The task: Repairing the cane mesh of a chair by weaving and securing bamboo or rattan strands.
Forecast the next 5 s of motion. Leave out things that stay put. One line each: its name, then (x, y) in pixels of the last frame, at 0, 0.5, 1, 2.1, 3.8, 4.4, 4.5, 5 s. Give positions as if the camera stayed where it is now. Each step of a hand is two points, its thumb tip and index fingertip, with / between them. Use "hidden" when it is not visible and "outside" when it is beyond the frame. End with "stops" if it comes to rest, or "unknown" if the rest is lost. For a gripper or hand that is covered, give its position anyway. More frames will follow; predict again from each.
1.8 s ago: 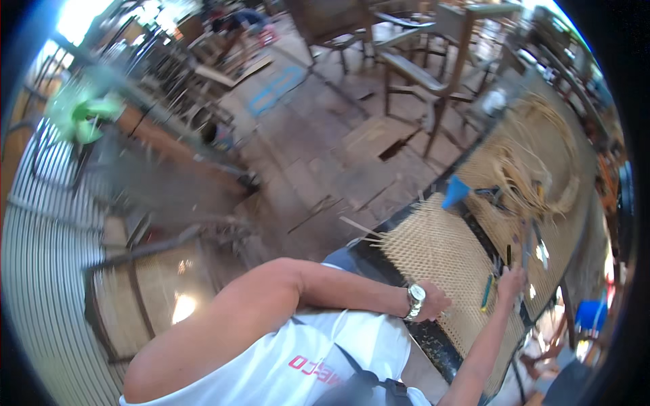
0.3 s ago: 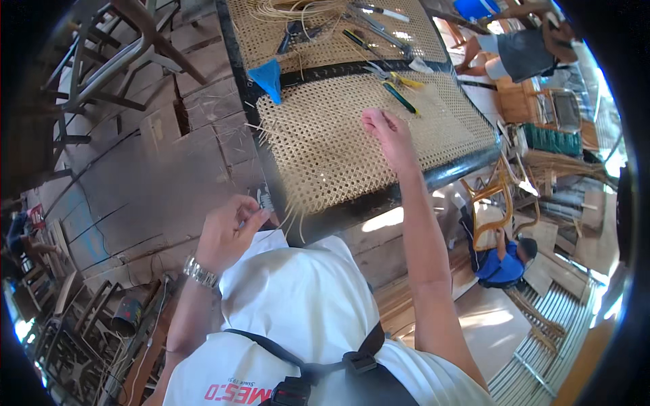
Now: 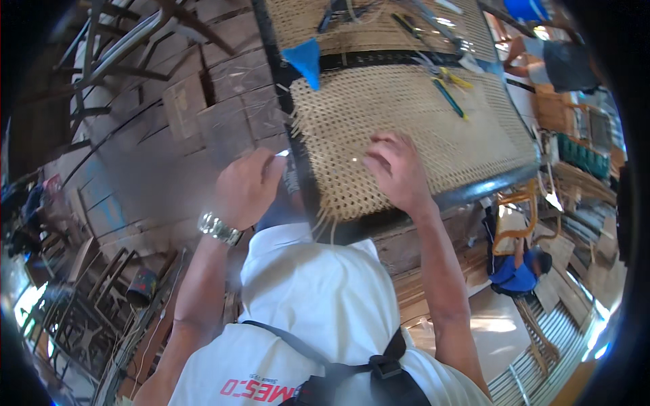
small metal clipper tool: (281, 154) (404, 178) (372, 162) (365, 176) (335, 164) (366, 127) (372, 120) (371, 147)
thin rattan strand: hidden (419, 163) (414, 177) (399, 173) (382, 166) (405, 166) (407, 166) (407, 175)
left hand: (280, 161)/(273, 162) (396, 201)/(397, 193) (365, 165)/(361, 171) (380, 168)/(371, 183) (387, 167)/(367, 174) (351, 131)/(330, 124) (381, 129)/(361, 113) (376, 159)/(355, 153)
right hand: (370, 157)/(372, 150) (424, 161)/(422, 163) (432, 176)/(430, 176) (413, 167)/(414, 167) (393, 168)/(397, 164) (406, 172)/(410, 165) (408, 164)/(415, 161) (416, 164)/(421, 172)

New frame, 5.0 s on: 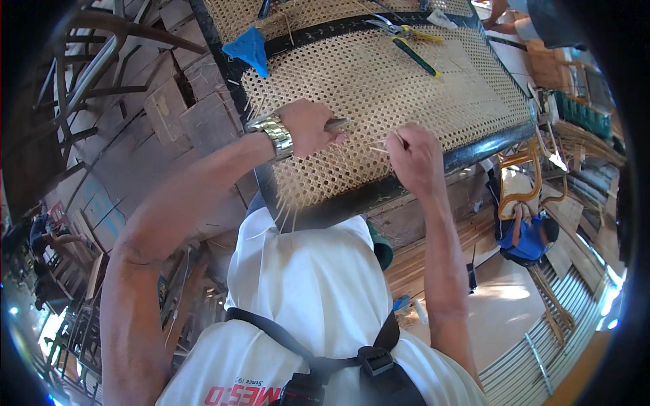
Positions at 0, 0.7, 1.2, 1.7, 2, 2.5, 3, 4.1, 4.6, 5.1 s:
small metal clipper tool: (336, 125) (311, 117) (326, 126) (334, 119) (287, 100) (256, 94) (219, 113) (311, 104) (325, 138) (308, 150)
thin rattan strand: (380, 149) (372, 147) (369, 141) (378, 146) (368, 149) hidden hidden (361, 137) (354, 136) (349, 133)
left hand: (343, 137)/(321, 133) (317, 126)/(300, 121) (326, 130)/(317, 120) (338, 132)/(321, 128) (296, 115)/(274, 112) (279, 101)/(272, 111) (240, 118)/(239, 120) (327, 102)/(318, 118) (322, 137)/(305, 148) (323, 152)/(302, 153)
right hand: (388, 137)/(396, 144) (380, 138)/(392, 150) (367, 151)/(372, 144) (377, 151)/(378, 147) (371, 157)/(373, 150) (358, 143)/(361, 141) (502, 140)/(502, 139) (376, 127)/(380, 129) (377, 127)/(378, 129) (369, 127)/(371, 126)

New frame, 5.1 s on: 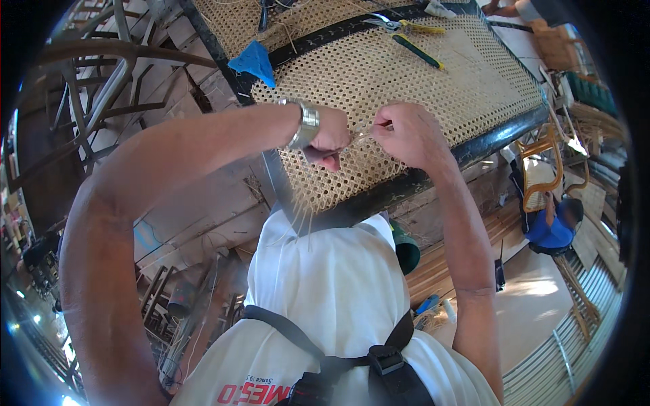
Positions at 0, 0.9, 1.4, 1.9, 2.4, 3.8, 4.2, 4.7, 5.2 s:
small metal clipper tool: (323, 154) (331, 132) (336, 132) (342, 131) hidden (329, 127) (300, 85) (320, 122) (318, 120)
thin rattan strand: (361, 135) (352, 137) (360, 138) (351, 137) (326, 119) (340, 132) (363, 133) (361, 137) (373, 136)
left hand: (338, 155)/(318, 157) (330, 134)/(315, 144) (338, 138)/(322, 148) (355, 134)/(328, 147) (319, 117)/(299, 117) (341, 127)/(323, 145) (299, 99)/(278, 92) (331, 132)/(308, 131) (337, 131)/(310, 134)
right hand: (380, 127)/(382, 126) (349, 124)/(360, 124) (362, 129)/(368, 127) (360, 141)/(362, 137) (331, 121)/(331, 120) (345, 137)/(353, 130) (363, 133)/(373, 128) (367, 128)/(371, 136) (370, 139)/(394, 142)

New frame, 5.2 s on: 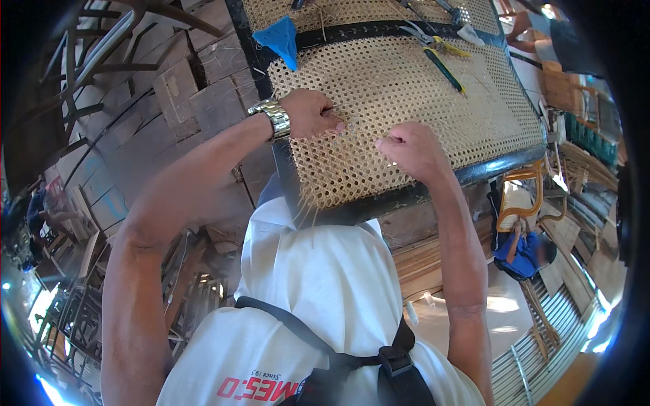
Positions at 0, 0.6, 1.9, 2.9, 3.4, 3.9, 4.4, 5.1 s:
small metal clipper tool: (329, 113) (312, 81) (294, 99) (293, 102) (259, 77) (323, 128) (290, 108) (235, 79)
thin rattan strand: (382, 140) (334, 123) (378, 145) (328, 111) (337, 120) (347, 129) (355, 126) (262, 92)
left hand: (348, 129)/(317, 125) (318, 100)/(294, 90) (305, 120)/(276, 111) (304, 101)/(290, 107) (261, 84)/(254, 83) (317, 127)/(304, 130) (318, 137)/(318, 130) (249, 81)/(224, 87)
right hand: (379, 144)/(401, 150) (373, 153)/(388, 155) (378, 161)/(384, 136) (331, 119)/(337, 115) (342, 88)/(342, 93) (364, 122)/(368, 123) (368, 118)/(368, 119) (350, 127)/(350, 118)

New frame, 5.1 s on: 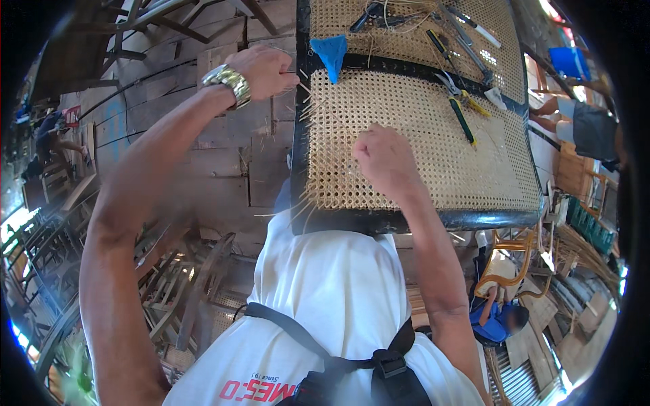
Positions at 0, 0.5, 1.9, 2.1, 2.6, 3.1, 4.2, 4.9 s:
small metal clipper tool: (288, 71) (343, 131) hidden (339, 128) hidden hidden (322, 95) (294, 79)
thin rattan strand: (307, 90) (364, 134) (347, 98) (357, 131) (362, 139) (360, 134) (333, 110) (337, 115)
white wax lump: (496, 98) (496, 98) (496, 98) (496, 98) (496, 98) (496, 98) (498, 104) (364, 181)
left hand: (300, 77)/(276, 74) (340, 124)/(328, 125) (337, 86)/(315, 81) (335, 123)/(325, 121) (333, 141)/(334, 134) (350, 133)/(324, 133) (329, 110)/(313, 104) (301, 93)/(288, 93)
right hand: (369, 148)/(372, 141) (379, 131)/(381, 132) (356, 101)/(351, 104) (368, 126)/(373, 131) (369, 133)/(372, 137) (362, 136)/(367, 137) (496, 105)/(504, 97) (371, 185)/(361, 168)

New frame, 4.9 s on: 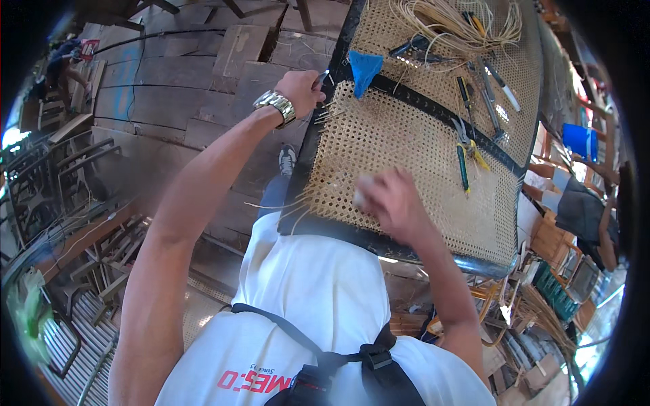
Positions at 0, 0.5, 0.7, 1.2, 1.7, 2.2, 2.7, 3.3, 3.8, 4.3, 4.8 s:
small metal clipper tool: (321, 79) (374, 111) (358, 86) (311, 93) (342, 101) (330, 107) (325, 86) (337, 113) (347, 136) hidden hidden
thin rattan strand: (353, 127) (358, 133) (352, 122) (334, 116) (354, 128) (334, 101) (345, 111) (344, 112) (362, 143) (364, 146) (356, 142)
white wax lump: (362, 197) (367, 136) (357, 138) (350, 101) (371, 133) (427, 53) (426, 104) stops
left hand: (323, 95)/(311, 91) (367, 127)/(360, 111) (355, 101)/(348, 90) (330, 115)/(325, 110) (353, 117)/(341, 115) (341, 128)/(335, 123) (343, 98)/(339, 100) (339, 86)/(326, 105) (345, 132)/(338, 125) (345, 137)/(343, 134) (347, 131)/(326, 121)
right hand: (365, 202)/(361, 184) (372, 134)/(369, 119) (357, 141)/(352, 123) (351, 91)/(348, 94) (366, 147)/(363, 133) (420, 47)/(428, 38) (352, 130)/(357, 122) (351, 115)/(354, 119) (375, 144)/(379, 148) (375, 146)/(378, 146) (361, 144)/(366, 145)

